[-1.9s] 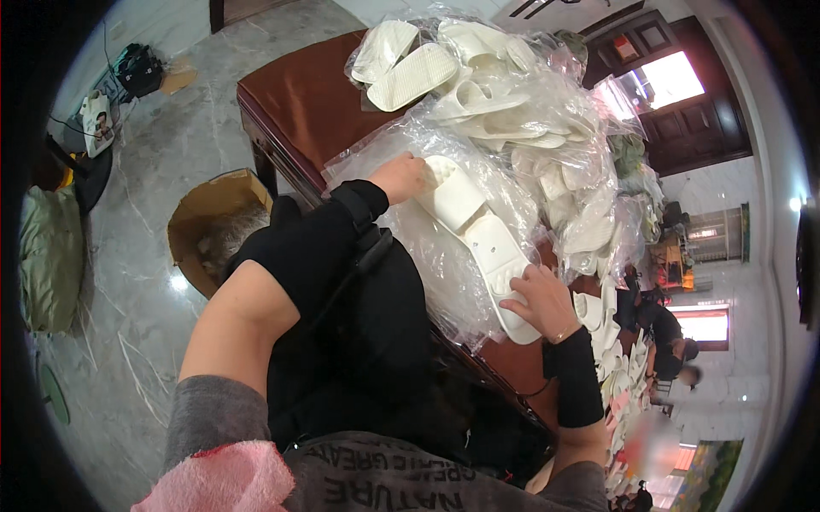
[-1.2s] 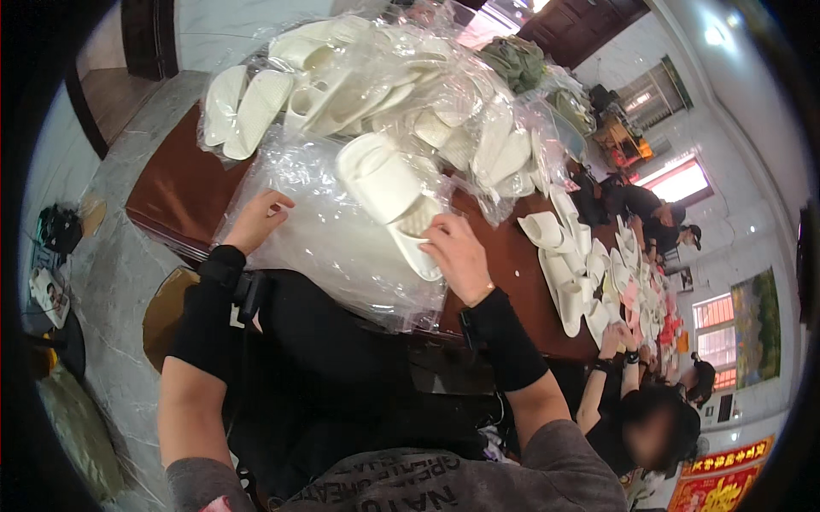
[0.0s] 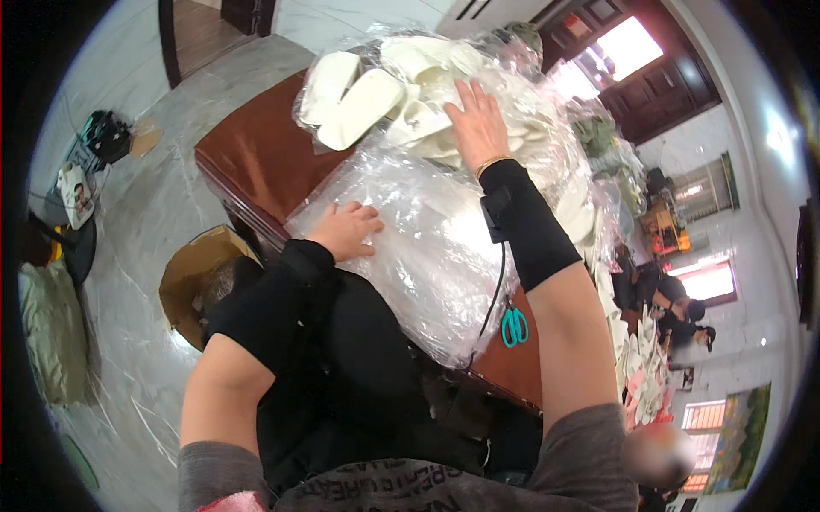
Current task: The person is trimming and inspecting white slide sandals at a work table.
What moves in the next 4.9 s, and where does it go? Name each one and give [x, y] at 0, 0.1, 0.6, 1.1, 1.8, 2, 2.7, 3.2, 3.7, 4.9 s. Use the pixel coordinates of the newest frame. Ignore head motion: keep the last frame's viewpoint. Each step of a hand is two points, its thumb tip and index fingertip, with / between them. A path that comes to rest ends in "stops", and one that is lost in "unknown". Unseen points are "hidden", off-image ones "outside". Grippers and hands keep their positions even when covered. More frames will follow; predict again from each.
white slide sandal: hidden [463, 98] [563, 89] [567, 197] [447, 276] [447, 276] [447, 276] [447, 276] [447, 276] [522, 300]
white slide sandal: hidden hidden [485, 99] [510, 213] [409, 274] [409, 274] hidden hidden hidden [525, 346]
clear plastic bag: [464, 113] [449, 100] [528, 96] [550, 209] [439, 278] [443, 281] [441, 263] [475, 202] [496, 253] [418, 251]
left hand: [368, 254]/[377, 228] [370, 255]/[379, 227] [372, 251]/[379, 222] [369, 249]/[376, 223] [386, 195]/[373, 210] [401, 225]/[380, 216] [421, 243]/[404, 232] [421, 221]/[412, 211] [451, 221]/[465, 197] [370, 260]/[398, 219]
right hand: [461, 117]/[448, 98] [464, 110]/[456, 96] [613, 116]/[623, 107] [634, 246]/[642, 236] [511, 343]/[514, 335] [514, 335]/[512, 329] [478, 288]/[478, 273] [493, 266]/[497, 253] [531, 277]/[525, 258] [526, 322]/[542, 309]

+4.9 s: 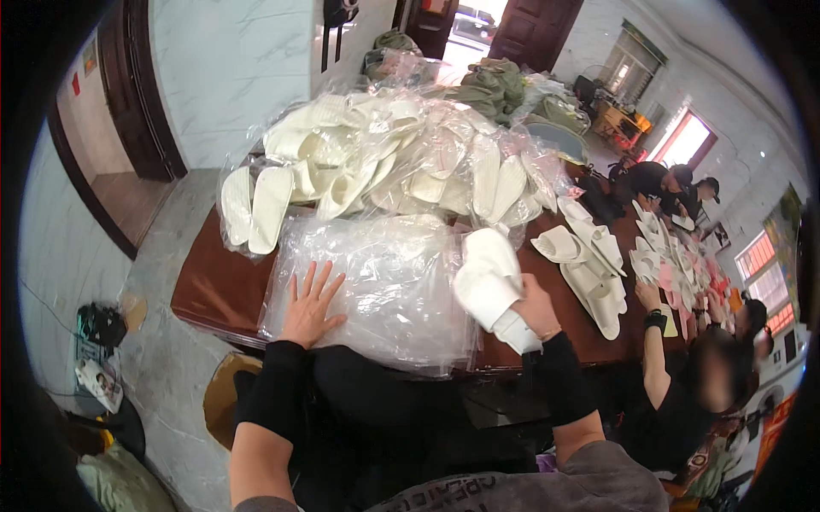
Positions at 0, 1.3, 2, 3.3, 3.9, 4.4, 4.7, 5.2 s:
white slide sandal: [492, 279] [584, 222] hidden hidden hidden hidden hidden hidden
white slide sandal: [510, 320] [611, 233] hidden hidden hidden hidden hidden hidden
white slide sandal: hidden hidden [346, 148] [389, 267] stops
white slide sandal: hidden hidden [335, 174] [376, 314] stops
clear plastic bag: hidden hidden [321, 157] [382, 294] [376, 298] stops
right hand: [506, 297]/[516, 276] [583, 236]/[589, 216] [378, 112]/[381, 112] [493, 280]/[494, 278] [471, 294]/[469, 296] [458, 298]/[454, 294] [445, 304]/[447, 289] [431, 310]/[428, 285]

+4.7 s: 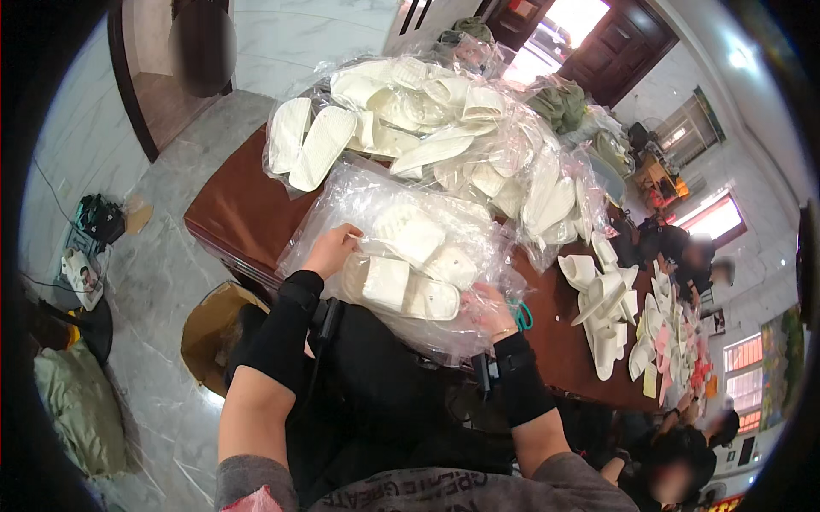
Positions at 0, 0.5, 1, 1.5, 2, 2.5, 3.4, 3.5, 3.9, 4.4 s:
white slide sandal: [427, 243] [423, 245] [439, 247] [431, 236] [480, 263] [583, 240] [428, 247] stops
white slide sandal: [401, 287] [403, 291] [422, 302] [415, 287] [465, 316] [584, 303] [407, 297] [387, 301] stops
clear plastic bag: [420, 269] [418, 272] [422, 275] [415, 264] [395, 262] stops
left hand: [352, 241]/[359, 235] [362, 242]/[370, 232] [358, 228]/[360, 231] [357, 222]/[362, 203] [361, 261]/[359, 227] [371, 263]/[361, 226] [367, 249]/[370, 236] [365, 255]/[370, 241] [371, 264]/[380, 254] [376, 234]/[380, 229]
right hand: [467, 298]/[471, 284] [453, 300]/[456, 275] [478, 289]/[480, 275] [461, 268]/[464, 255] [518, 296]/[519, 289] [599, 305]/[597, 298] [473, 285]/[475, 286] [477, 286]/[478, 282] [511, 326]/[516, 308] [524, 308]/[522, 293]

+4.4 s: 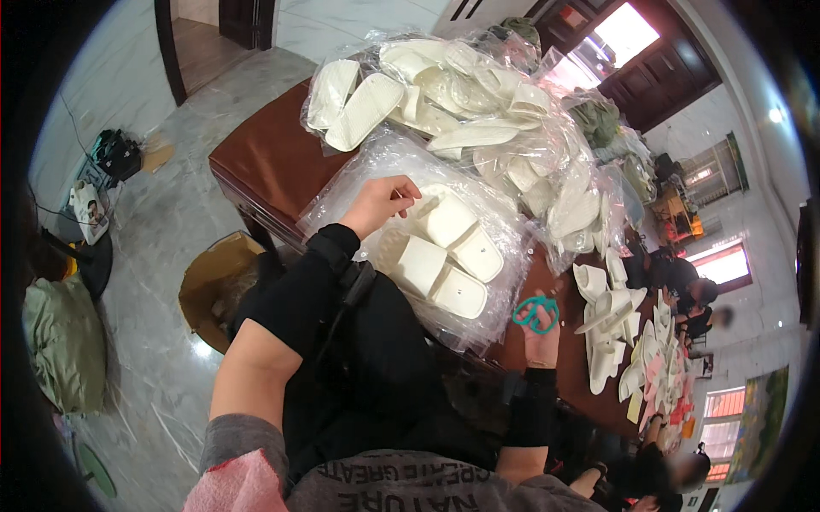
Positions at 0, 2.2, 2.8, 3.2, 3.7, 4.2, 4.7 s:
teal-handled scissors: [537, 314] [427, 274] [453, 288] [468, 290] [435, 265] [526, 320] [526, 315]
left hand: [412, 205]/[417, 201] [422, 205]/[432, 198] [418, 205]/[426, 200] [409, 189]/[415, 185] [417, 195]/[425, 188] [260, 138]/[263, 123] [318, 196]/[317, 187]
right hand: [540, 308]/[539, 293] [428, 288]/[440, 261] [452, 299]/[463, 273] [464, 300]/[478, 269] [436, 277]/[443, 248] [523, 322]/[533, 309] [523, 314]/[532, 305]

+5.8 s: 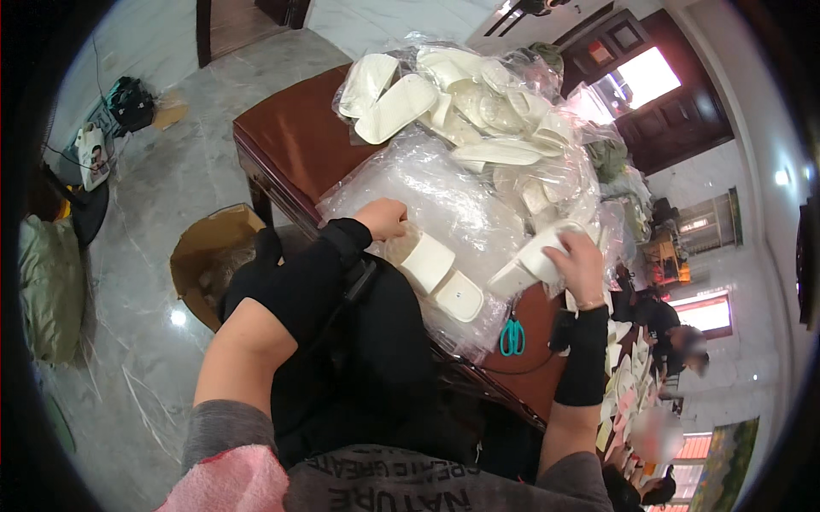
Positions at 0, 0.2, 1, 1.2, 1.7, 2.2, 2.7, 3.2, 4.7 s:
white slide sandal: [536, 260] [538, 289] [539, 300] [611, 325] hidden hidden hidden hidden hidden
white slide sandal: [433, 269] [437, 271] [532, 266] [616, 288] hidden hidden hidden hidden hidden
white slide sandal: hidden hidden hidden hidden [493, 152] [509, 146] [521, 190] [386, 224] [450, 202]
white slide sandal: hidden hidden hidden hidden hidden [496, 157] [498, 228] [419, 285] [438, 263]
clear plastic bag: hidden hidden hidden hidden [506, 160] [523, 148] [528, 198] [433, 253] [460, 252]
left hand: [401, 234]/[400, 224] [405, 232]/[405, 225] [391, 230]/[390, 220] [398, 235]/[399, 222] [391, 234]/[391, 223] [395, 235]/[395, 221] [396, 239]/[400, 210] [375, 169]/[371, 182] [402, 208]/[413, 174]
right hand: [549, 250]/[561, 245] [577, 276]/[577, 288] [560, 321]/[551, 315] [616, 343]/[610, 339] [569, 232]/[575, 223] [603, 150]/[597, 146] [681, 136]/[655, 123] [547, 251]/[540, 247] [486, 288]/[482, 284]

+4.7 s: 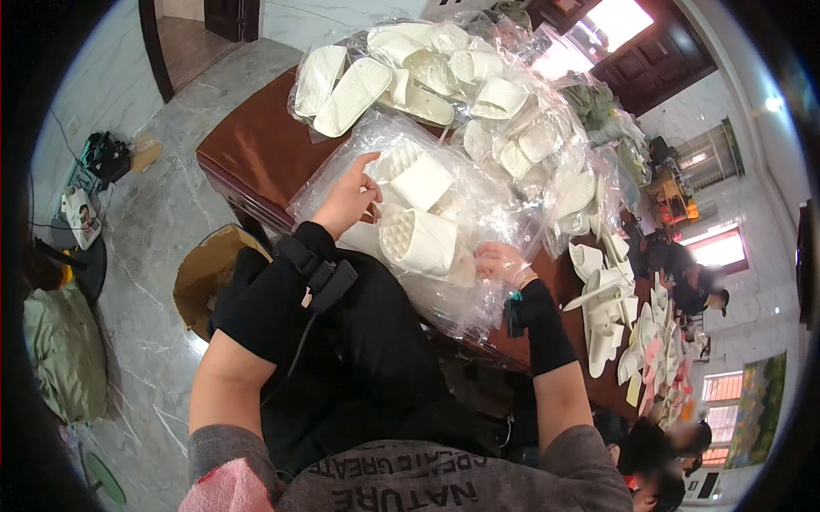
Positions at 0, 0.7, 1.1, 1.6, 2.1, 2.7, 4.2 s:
white slide sandal: [418, 179] [412, 180] [412, 178] [406, 179] [438, 197] [626, 209] [426, 202]
white slide sandal: [423, 243] [417, 245] [424, 240] [404, 237] [428, 250] [583, 245] [415, 255]
clear plastic bag: [442, 228] [432, 223] [435, 221] [421, 221] [419, 222] stops
teal-handled scissors: [515, 298] [515, 298] [515, 298] [515, 298] [515, 298] [515, 298] [541, 307]
left hand: [369, 196]/[373, 159] [355, 187]/[370, 166] [365, 190]/[364, 172] [361, 186]/[369, 167] [367, 214]/[377, 181] [364, 218]/[373, 187] [378, 207]/[377, 204]
right hand: [477, 259]/[474, 256] [467, 264]/[465, 256] [476, 249]/[468, 236] [449, 248]/[444, 237] [483, 265]/[477, 252] [601, 293]/[607, 279] [543, 301]/[537, 285]

